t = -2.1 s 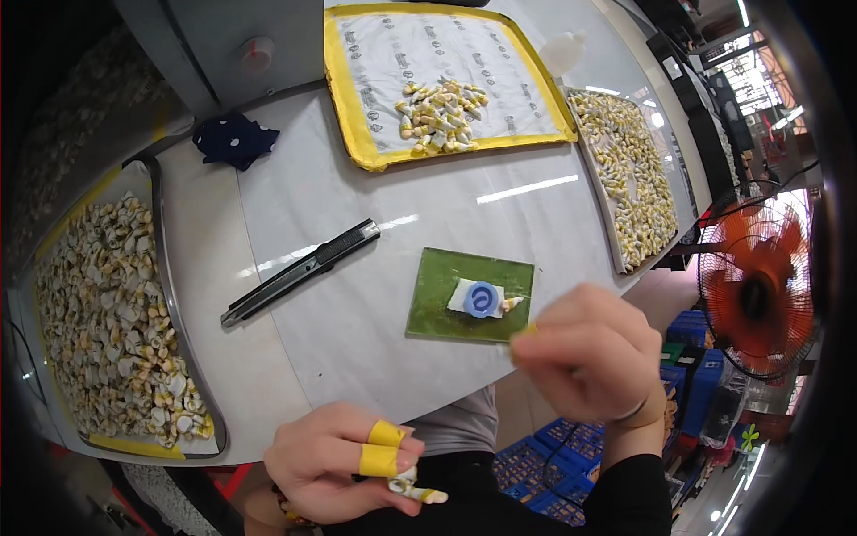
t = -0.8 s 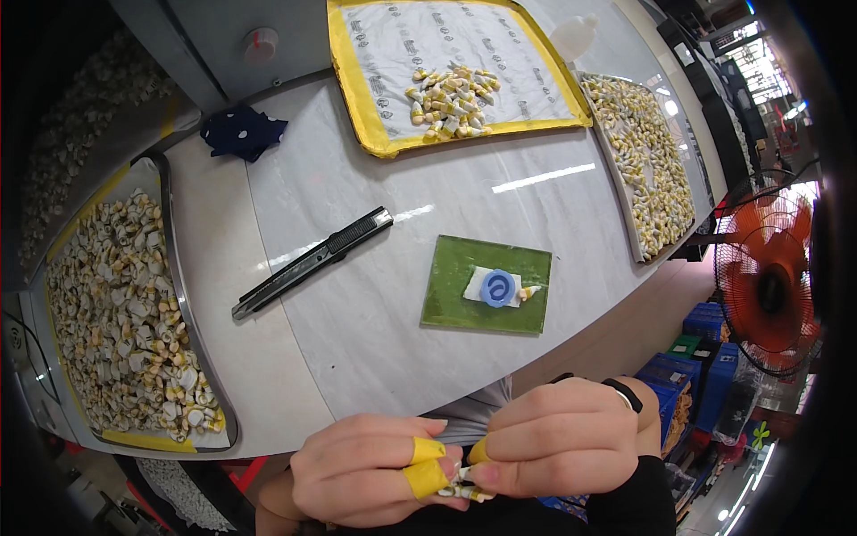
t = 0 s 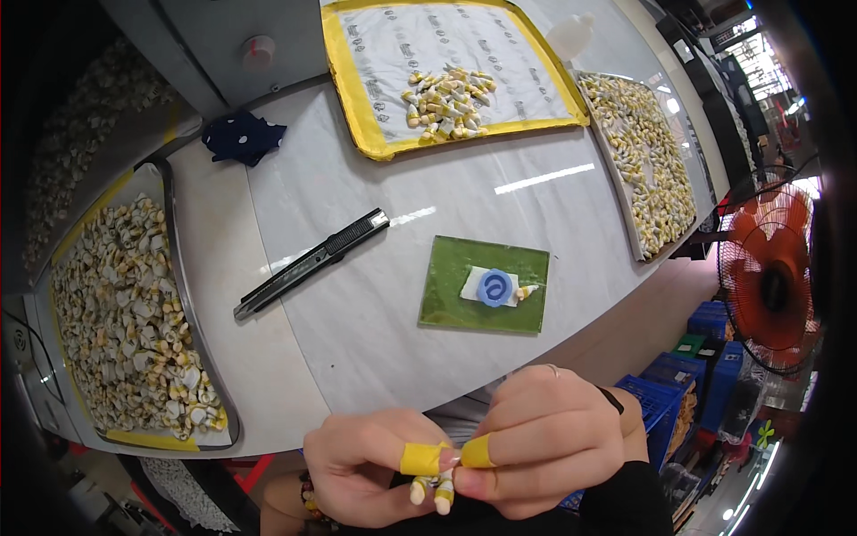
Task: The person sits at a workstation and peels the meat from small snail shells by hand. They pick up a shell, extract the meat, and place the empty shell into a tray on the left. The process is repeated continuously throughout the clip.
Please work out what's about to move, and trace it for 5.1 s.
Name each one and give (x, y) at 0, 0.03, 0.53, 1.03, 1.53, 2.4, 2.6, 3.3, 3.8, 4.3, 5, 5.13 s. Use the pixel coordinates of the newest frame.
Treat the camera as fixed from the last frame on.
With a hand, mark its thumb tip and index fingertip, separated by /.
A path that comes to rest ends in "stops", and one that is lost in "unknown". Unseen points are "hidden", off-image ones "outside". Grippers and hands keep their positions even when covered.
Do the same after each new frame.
white and yellow figurine torso: (433, 484) (433, 485) (440, 478) (486, 451) hidden hidden hidden hidden hidden hidden hidden hidden
small white and yellow figurine arm: (445, 494) (445, 495) (450, 489) (496, 458) hidden hidden hidden hidden hidden hidden hidden hidden
white and yellow figurine torso: hidden hidden hidden hidden hidden hidden hidden (373, 455) (367, 406) (369, 418) (371, 436) (375, 452)
left hand: (440, 486)/(441, 458) (442, 485)/(444, 459) (448, 489)/(453, 457) (469, 474)/(475, 451) (76, 225)/(65, 198) (81, 102)/(75, 128) (57, 162)/(61, 171) (400, 468)/(406, 455) (330, 404)/(390, 386) (310, 441)/(374, 425) (342, 473)/(400, 408) (346, 486)/(402, 419)
right hand: (479, 472)/(459, 477) (479, 473)/(460, 479) (492, 477)/(475, 475) (496, 455)/(498, 462) (590, 389)/(581, 361) unknown

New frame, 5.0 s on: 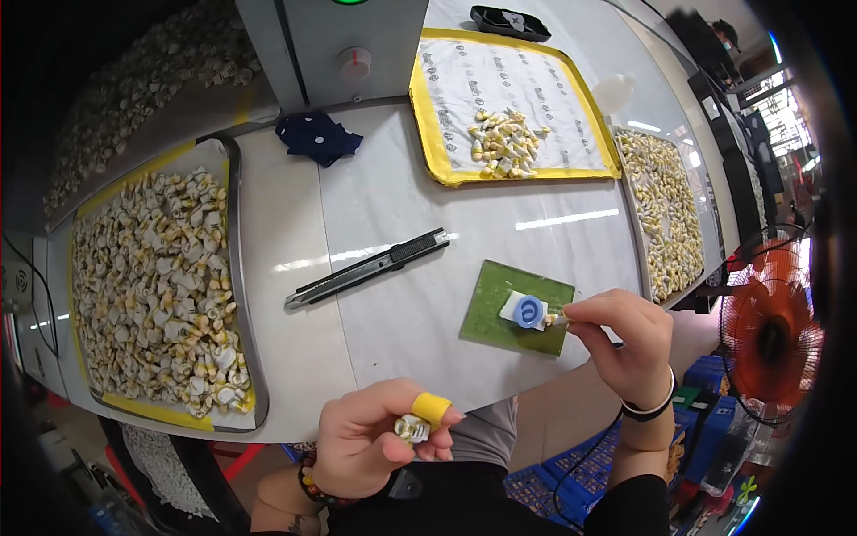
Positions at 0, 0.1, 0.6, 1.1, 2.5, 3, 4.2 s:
white and yellow figurine torso: (411, 429) (412, 444) (429, 437) (458, 444) (425, 440) (418, 442) (473, 465)
small white and yellow figurine arm: (557, 319) (551, 318) (528, 368) (488, 437) (428, 451) (426, 455) (496, 473)
left hand: (387, 459)/(435, 408) (388, 472)/(436, 418) (406, 457)/(444, 411) (434, 430)/(466, 442) (415, 450)/(428, 420) (401, 465)/(427, 419) (490, 477)/(479, 447)
right hand: (573, 322)/(573, 307) (568, 321)/(564, 302) (559, 335)/(545, 314) (524, 429)/(515, 416) (648, 248)/(650, 242) (603, 311)/(594, 297) (499, 447)/(518, 450)

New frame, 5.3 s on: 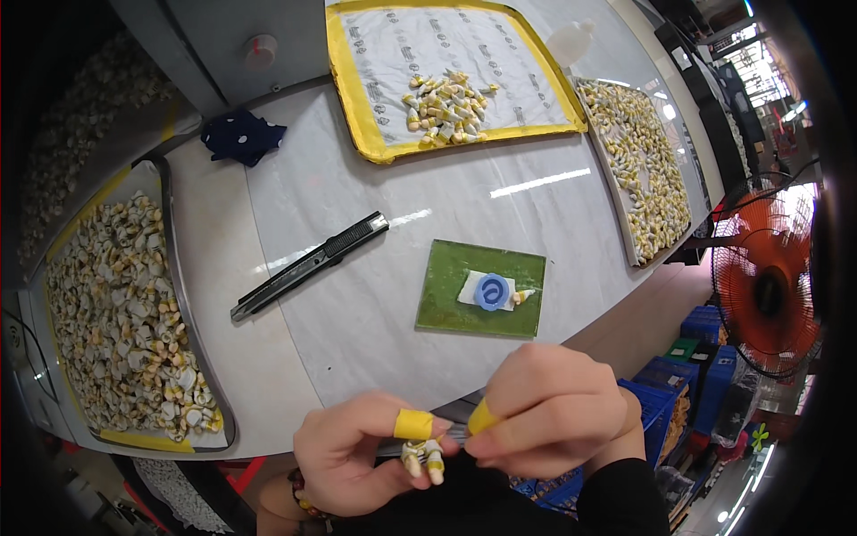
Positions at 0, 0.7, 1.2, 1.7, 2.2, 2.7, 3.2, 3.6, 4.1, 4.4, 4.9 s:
white and yellow figurine torso: (422, 453) (189, 438) hidden hidden hidden hidden hidden hidden hidden hidden hidden
small white and yellow figurine arm: (435, 465) (205, 447) hidden hidden hidden hidden hidden hidden hidden hidden hidden
white and yellow figurine torso: hidden hidden hidden hidden (374, 456) (397, 458) (402, 406) (379, 420) (415, 418) (407, 387) (473, 421)
small white and yellow figurine arm: hidden hidden hidden hidden hidden hidden (511, 310) (525, 390) (539, 413) (490, 467) (501, 467)
left hand: (438, 475)/(432, 421) (217, 462)/(181, 414) (74, 175)/(68, 160) outside/(380, 527) (359, 464)/(390, 425) (347, 471)/(425, 438) (381, 393)/(413, 395) (335, 387)/(407, 436) (376, 415)/(450, 405) (375, 391)/(436, 358) (485, 443)/(496, 363)
right hand: (470, 458)/(471, 451) (535, 468)/(532, 430) (578, 399)/(579, 389) (496, 119)/(486, 107) (516, 148)/(509, 135) (522, 298)/(524, 289) (533, 315)/(531, 309) (528, 382)/(542, 381) (530, 409)/(555, 401) (490, 466)/(514, 458) (499, 465)/(528, 444)

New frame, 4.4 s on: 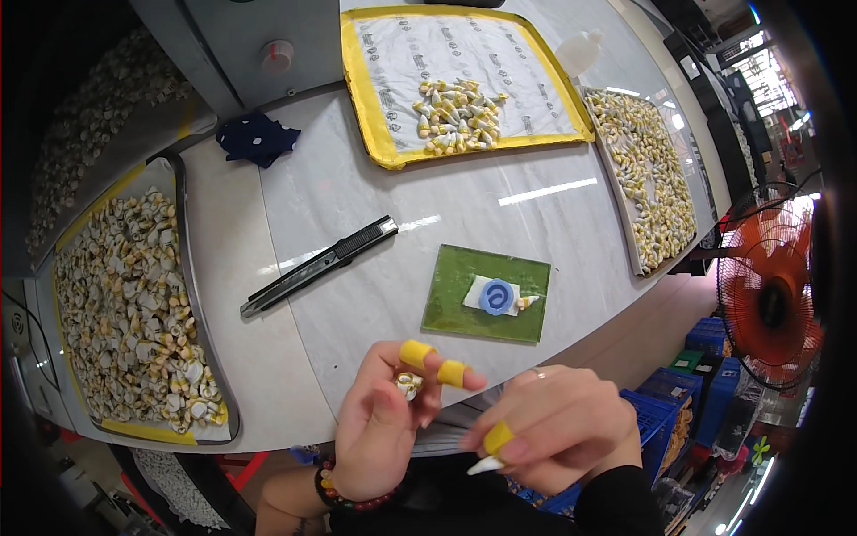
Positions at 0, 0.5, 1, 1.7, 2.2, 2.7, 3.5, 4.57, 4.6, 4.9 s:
white and yellow figurine torso: (408, 386) (471, 421) (479, 429) (468, 452) (476, 461) (478, 450) (430, 457) (419, 436) (420, 436) (408, 448)
small white and yellow figurine arm: (486, 465) (496, 466) (511, 462) (479, 447) (484, 449) (490, 451) (447, 469) (437, 445) (438, 445) (422, 462)
left hand: (377, 388)/(438, 359) (482, 442)/(496, 366) (484, 447)/(472, 404) (439, 438)/(476, 446) (462, 441)/(486, 452) (452, 456)/(484, 438) (437, 480)/(449, 436) (426, 460)/(419, 413) (425, 461)/(419, 414) (415, 480)/(415, 417)
right hand: (486, 464)/(510, 457) (495, 465)/(524, 444) (505, 467)/(536, 442) (507, 442)/(502, 442) (497, 445)/(502, 436) (493, 446)/(501, 435) (677, 229)/(682, 212) (541, 307)/(534, 295) (539, 309)/(531, 298) (520, 312)/(510, 305)

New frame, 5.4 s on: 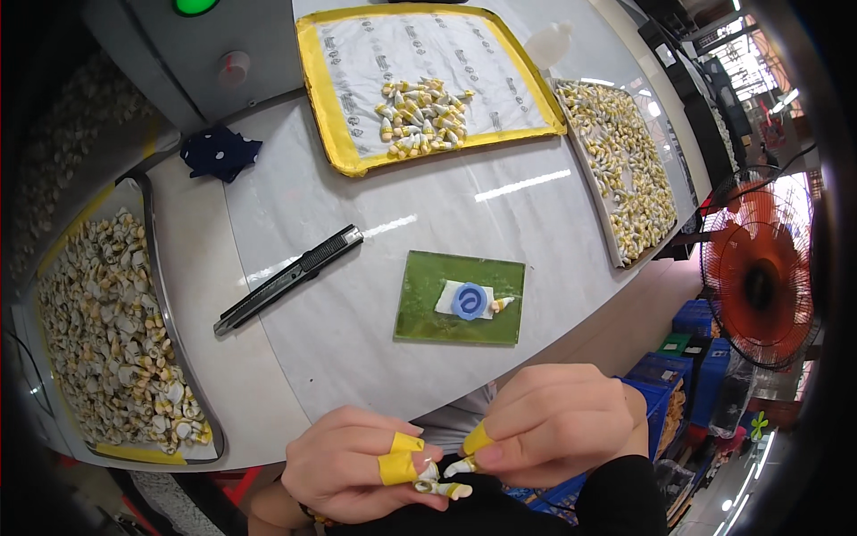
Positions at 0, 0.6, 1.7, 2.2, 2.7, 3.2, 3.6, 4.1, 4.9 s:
white and yellow figurine torso: (427, 477) (443, 488) (422, 470) (432, 469) (445, 471) (447, 464) hidden hidden hidden
small white and yellow figurine arm: (453, 490) (466, 497) (405, 474) (410, 471) (432, 478) (443, 477) hidden hidden hidden
small white and yellow figurine arm: (461, 466) (457, 477) (431, 483) (436, 482) (456, 484) (464, 477) hidden hidden hidden
left hand: (446, 493)/(432, 454) (453, 492)/(442, 478) (433, 485)/(429, 451) (437, 488)/(438, 442) (452, 482)/(454, 449) (450, 475)/(442, 446) (92, 376)/(65, 330) (76, 179)/(69, 173) (144, 533)/(211, 520)
right hand: (473, 459)/(482, 456) (472, 471)/(482, 471) (465, 476)/(447, 477) (480, 472)/(461, 471) (477, 470)/(468, 471) (468, 474)/(460, 464) (554, 425)/(544, 406) (587, 402)/(582, 384) (460, 110)/(457, 103)

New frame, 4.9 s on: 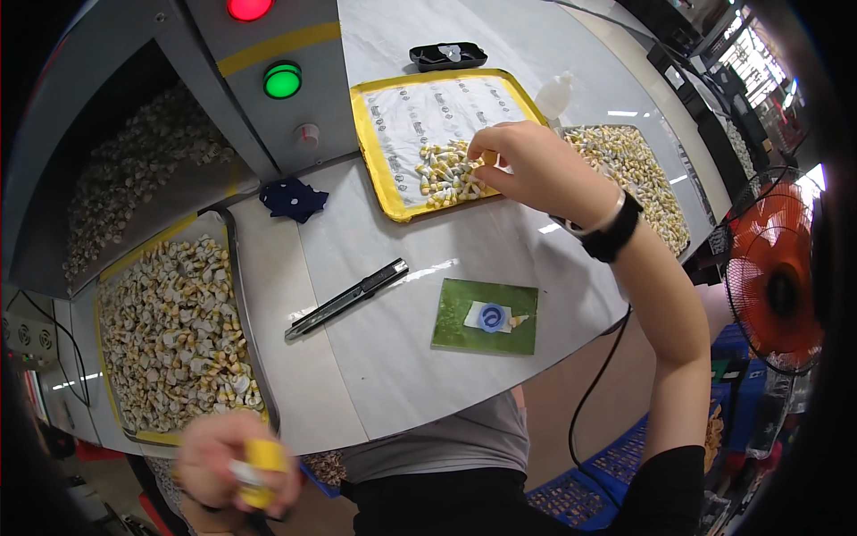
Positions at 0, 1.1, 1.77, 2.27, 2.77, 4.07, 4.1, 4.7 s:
white and yellow figurine torso: (246, 473) (418, 432) (422, 429) (449, 423) (459, 444) (418, 451) (416, 452) (408, 459)
small white and yellow figurine arm: hidden hidden (515, 368) (472, 431) (465, 433) (427, 463) (425, 464) (421, 473)
small white and yellow figurine arm: hidden hidden hidden hidden hidden (629, 225) (629, 226) (499, 320)
left hand: (202, 462)/(266, 465) (408, 444)/(434, 405) (409, 445)/(437, 414) (431, 422)/(465, 420) (435, 436)/(467, 436) (413, 465)/(435, 432) (413, 467)/(433, 432) (410, 483)/(424, 437)
right hand: (487, 169)/(485, 164) (521, 322)/(517, 311) (523, 373)/(512, 358) (494, 429)/(482, 425) (495, 428)/(475, 428) (634, 231)/(634, 222) (633, 231)/(633, 223) (531, 339)/(518, 318)

